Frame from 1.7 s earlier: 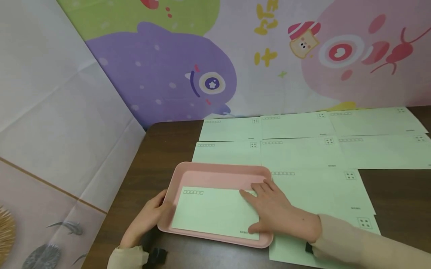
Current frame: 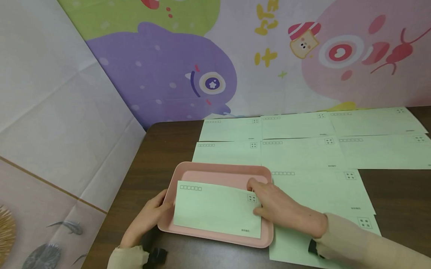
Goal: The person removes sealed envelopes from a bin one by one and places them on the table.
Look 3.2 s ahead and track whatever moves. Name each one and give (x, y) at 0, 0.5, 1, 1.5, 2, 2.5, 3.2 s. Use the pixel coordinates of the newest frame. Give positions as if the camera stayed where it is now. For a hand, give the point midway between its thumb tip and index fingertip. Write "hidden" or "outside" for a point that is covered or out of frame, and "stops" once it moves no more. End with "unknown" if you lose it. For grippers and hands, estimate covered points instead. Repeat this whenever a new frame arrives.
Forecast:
light green envelope: (218, 209) (217, 209) (215, 209) (216, 201) (227, 198) (246, 192) (289, 190)
right hand: (248, 198) (248, 197) (247, 195) (247, 187) (256, 182) (279, 173) (321, 166)

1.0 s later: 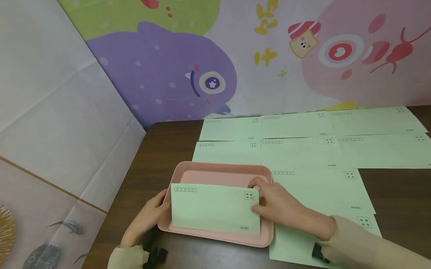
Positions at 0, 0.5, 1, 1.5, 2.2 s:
light green envelope: (215, 208) (216, 201) (227, 197) (246, 191) (289, 190)
right hand: (247, 194) (247, 187) (256, 182) (279, 172) (321, 166)

